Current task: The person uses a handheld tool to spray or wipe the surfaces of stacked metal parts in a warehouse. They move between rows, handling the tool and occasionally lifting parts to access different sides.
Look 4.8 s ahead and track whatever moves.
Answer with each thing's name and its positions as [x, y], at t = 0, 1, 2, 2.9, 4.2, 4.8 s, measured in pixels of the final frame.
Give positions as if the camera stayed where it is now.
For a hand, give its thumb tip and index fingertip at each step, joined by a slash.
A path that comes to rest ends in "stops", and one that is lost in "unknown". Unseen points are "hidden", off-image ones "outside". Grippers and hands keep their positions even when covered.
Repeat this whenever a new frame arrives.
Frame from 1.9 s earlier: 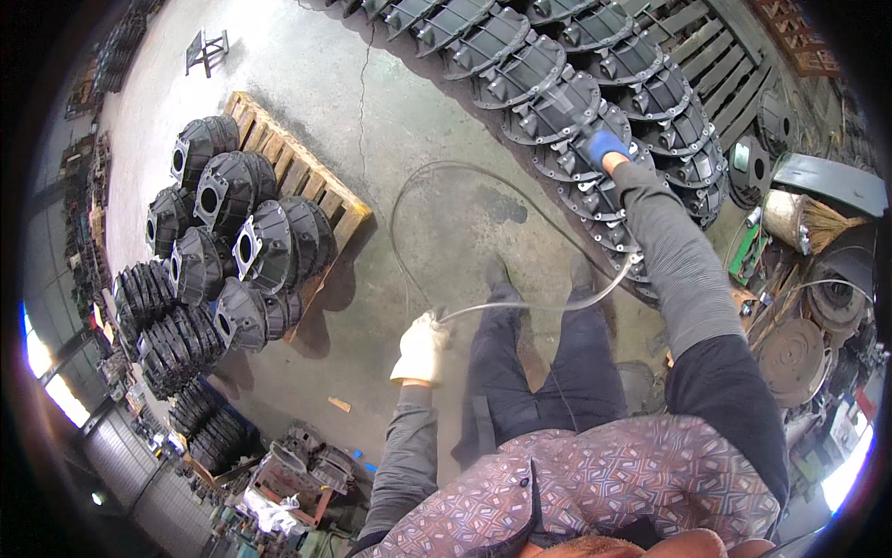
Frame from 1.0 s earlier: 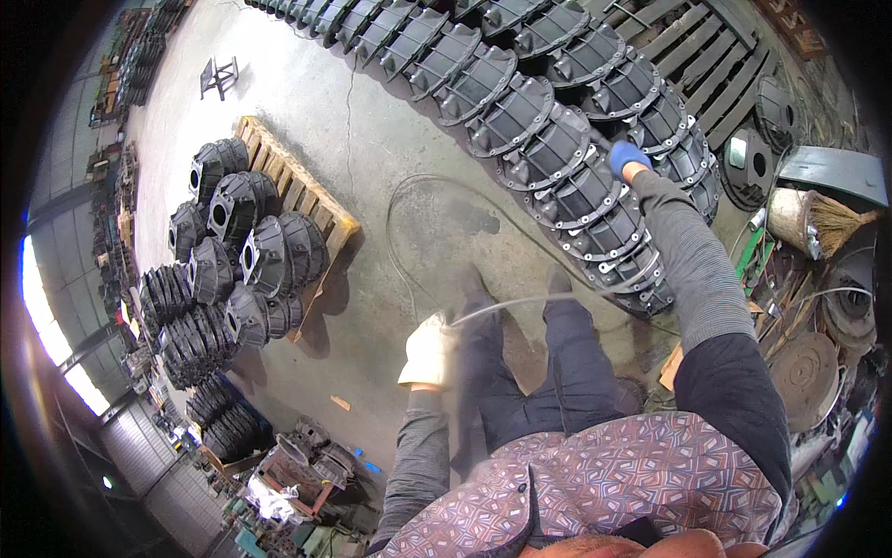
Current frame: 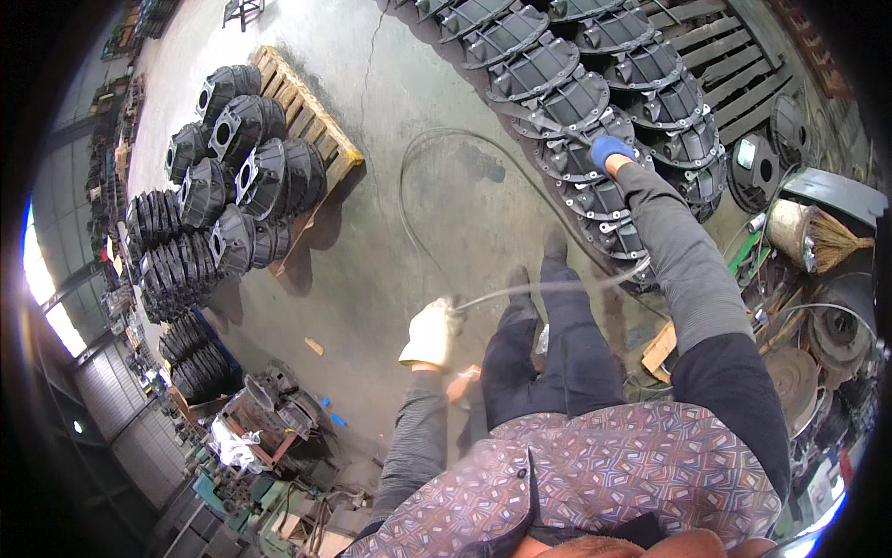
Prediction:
air blow gun with long metal nozzle: [574, 135] [661, 196] [631, 229] [637, 253] [675, 239] [679, 294]
long gray air hose: [477, 300] [476, 333] [544, 363] [543, 381] [554, 370] [569, 374]
left hand: [462, 319]/[460, 307] [445, 340]/[445, 331] [531, 370]/[529, 366] [527, 393]/[524, 377] [541, 381]/[534, 366] [556, 379]/[546, 372]
right hand: [601, 143]/[604, 144] [645, 230]/[649, 232] [646, 247]/[647, 246] [646, 274]/[649, 271] [679, 257]/[679, 257] [679, 315]/[679, 315]

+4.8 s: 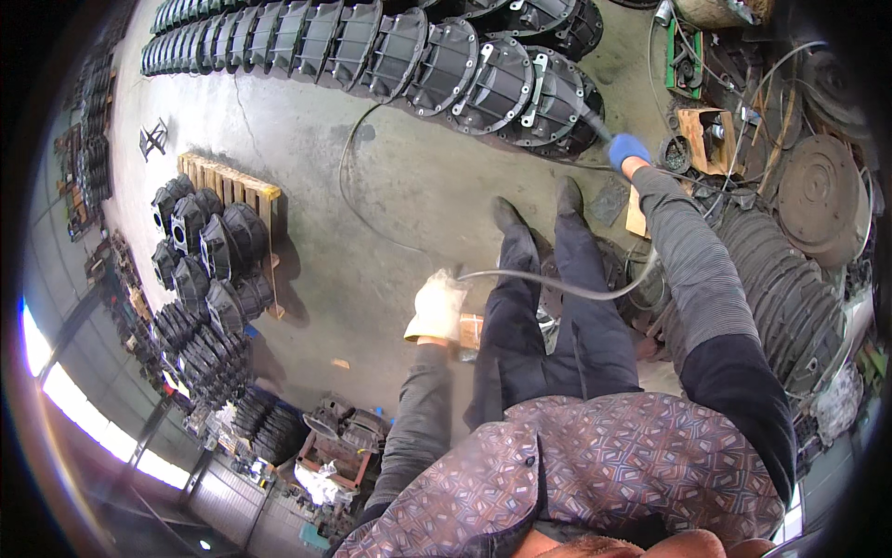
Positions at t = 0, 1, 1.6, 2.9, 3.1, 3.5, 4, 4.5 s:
air blow gun with long metal nozzle: [595, 124] [642, 153] [638, 128] [643, 176] [649, 186] [618, 147] [603, 99] [591, 167]
long gray air hose: [482, 273] [522, 270] [527, 269] [533, 271] [535, 266] [536, 260] [543, 257] [535, 262]
left hand: [465, 285]/[453, 282] [503, 273]/[488, 268] [507, 275]/[497, 269] [511, 275]/[504, 268] [523, 276]/[510, 265] [516, 268]/[506, 258] [523, 264]/[519, 249] [505, 269]/[505, 256]
right hand: [610, 145]/[616, 147] [638, 176]/[640, 185] [644, 151]/[646, 160] [657, 187]/[664, 189] [656, 204]/[658, 211] [637, 168]/[641, 173] [619, 114]/[625, 120] [616, 176]/[620, 179]

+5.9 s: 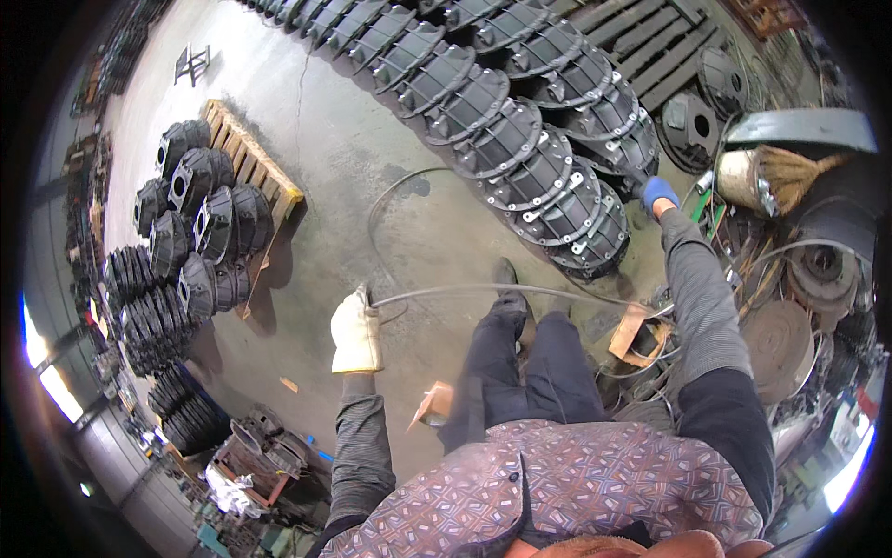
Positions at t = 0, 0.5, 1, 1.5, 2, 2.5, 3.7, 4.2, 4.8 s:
air blow gun with long metal nozzle: [630, 174] [614, 110] [546, 53] [520, 15] outside outside outside outside outside
long gray air hose: [411, 293] [365, 265] [312, 194] [285, 121] [249, 111] [233, 75] [255, 55] [261, 44] [233, 26]
left hand: [366, 304]/[363, 287] [329, 268]/[327, 253] [278, 198]/[280, 188] [251, 157]/[251, 144] [224, 128]/[226, 118] [218, 80]/[221, 76] [169, 107]/[172, 107] [175, 88]/[179, 88] [168, 54]/[172, 55]
right hand: [643, 190]/[648, 190] [618, 118]/[623, 121] [561, 53]/[569, 57] [525, 26]/[536, 29] outside outside outside outside outside

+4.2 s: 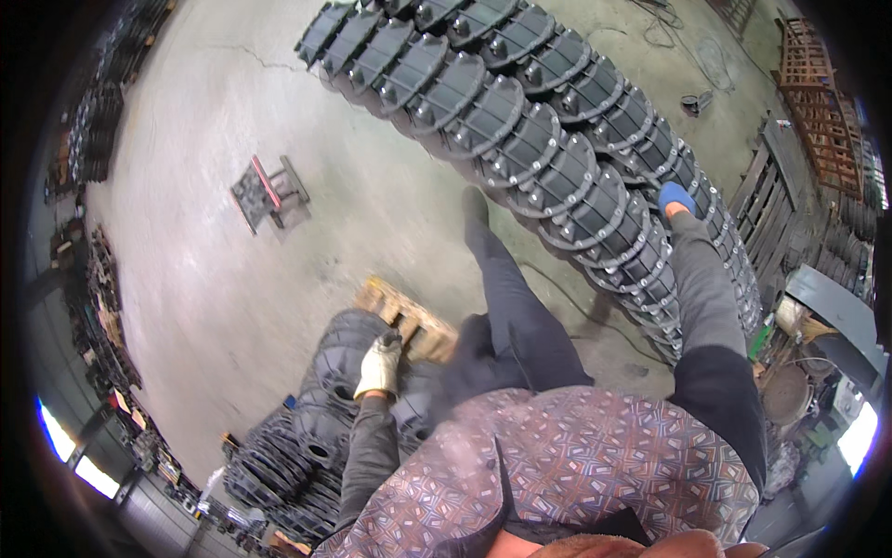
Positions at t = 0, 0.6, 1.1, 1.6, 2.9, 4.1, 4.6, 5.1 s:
air blow gun with long metal nozzle: [649, 180] [599, 137] [583, 76] [516, 70] outside outside outside [409, 53]
long gray air hose: [563, 293] [578, 304] [491, 249] [421, 225] hidden hidden hidden [353, 163]
left hand: [395, 343]/[394, 337] [321, 266]/[321, 260] [268, 216]/[271, 212] [235, 191]/[238, 193] [199, 139]/[204, 140] [199, 126]/[206, 127] [201, 130]/[209, 130] [205, 108]/[213, 108]
right hand: [664, 191]/[667, 193] [625, 140]/[629, 145] [591, 91]/[597, 98] [533, 70]/[545, 79] outside/[393, 2] outside [357, 8]/[366, 12] [419, 66]/[425, 73]

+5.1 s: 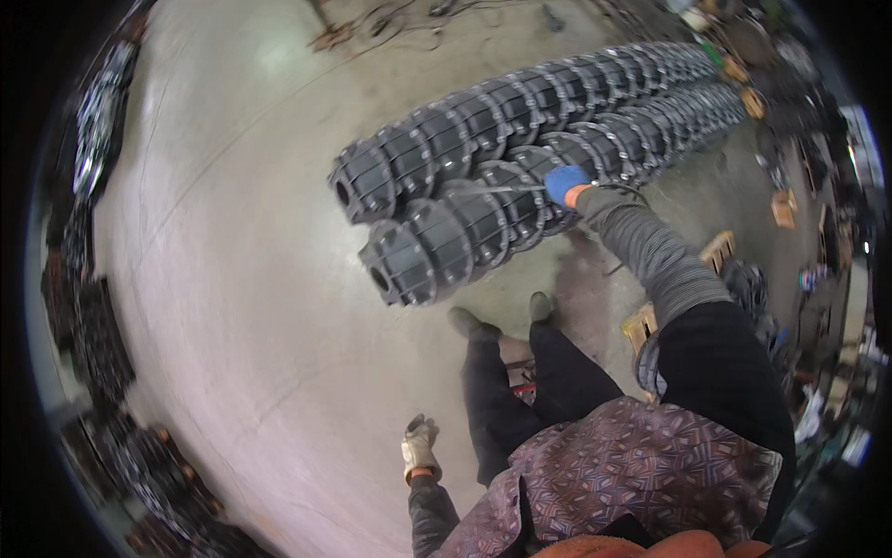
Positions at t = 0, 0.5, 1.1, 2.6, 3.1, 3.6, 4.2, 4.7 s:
air blow gun with long metal nozzle: [527, 188] [662, 231] [737, 358] [296, 154] [339, 104] [327, 80] [383, 32] [413, 17]
long gray air hose: [616, 268] [684, 217] [666, 298] hidden hidden hidden hidden hidden
left hand: [426, 423]/[423, 416] [450, 412]/[448, 408] [445, 333]/[439, 329] [278, 414]/[279, 409] [220, 330]/[222, 328] [168, 213]/[169, 212] [186, 134]/[187, 142] [221, 70]/[221, 78]
right hand: [555, 184]/[558, 185] [671, 249]/[671, 245] [718, 352]/[721, 347] [300, 181]/[305, 170] [338, 114]/[346, 116] [326, 84]/[333, 89] [371, 46]/[375, 53] [406, 28]/[410, 34]

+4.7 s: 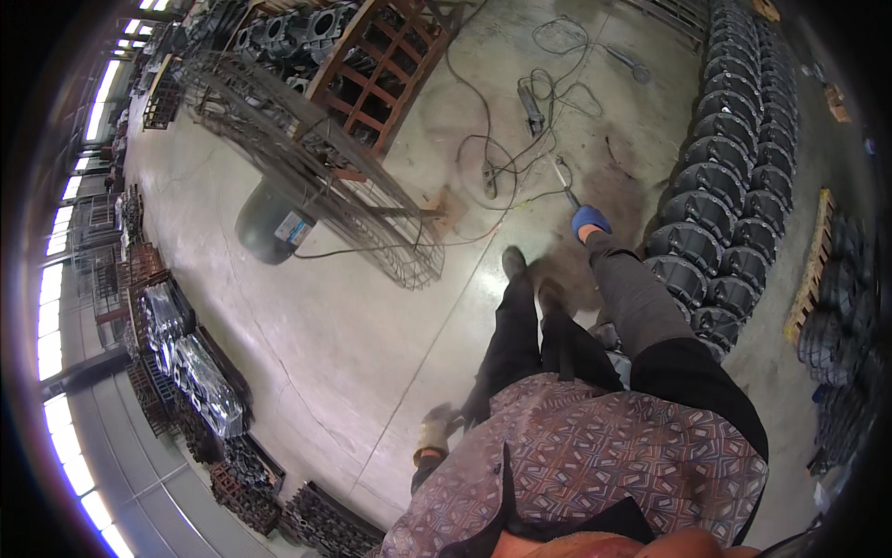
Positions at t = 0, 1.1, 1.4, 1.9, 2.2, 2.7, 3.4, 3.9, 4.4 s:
air blow gun with long metal nozzle: [571, 197] [633, 137] [640, 129] [624, 109] [590, 86] [589, 37] [559, 24] [518, 2] outside
left hand: [458, 409]/[460, 410] [514, 346]/[508, 339] [523, 303]/[513, 304] [510, 248]/[504, 248] [504, 240]/[498, 241] [509, 184]/[500, 193] [438, 46]/[434, 55] [394, 16]/[396, 23] outside
right hand: [580, 222]/[583, 222] [639, 150]/[643, 155] [646, 137]/[649, 143] [641, 123]/[643, 126] [599, 93]/[604, 98] [597, 50]/[602, 54] [559, 28]/[563, 33] [525, 8]/[531, 11] outside

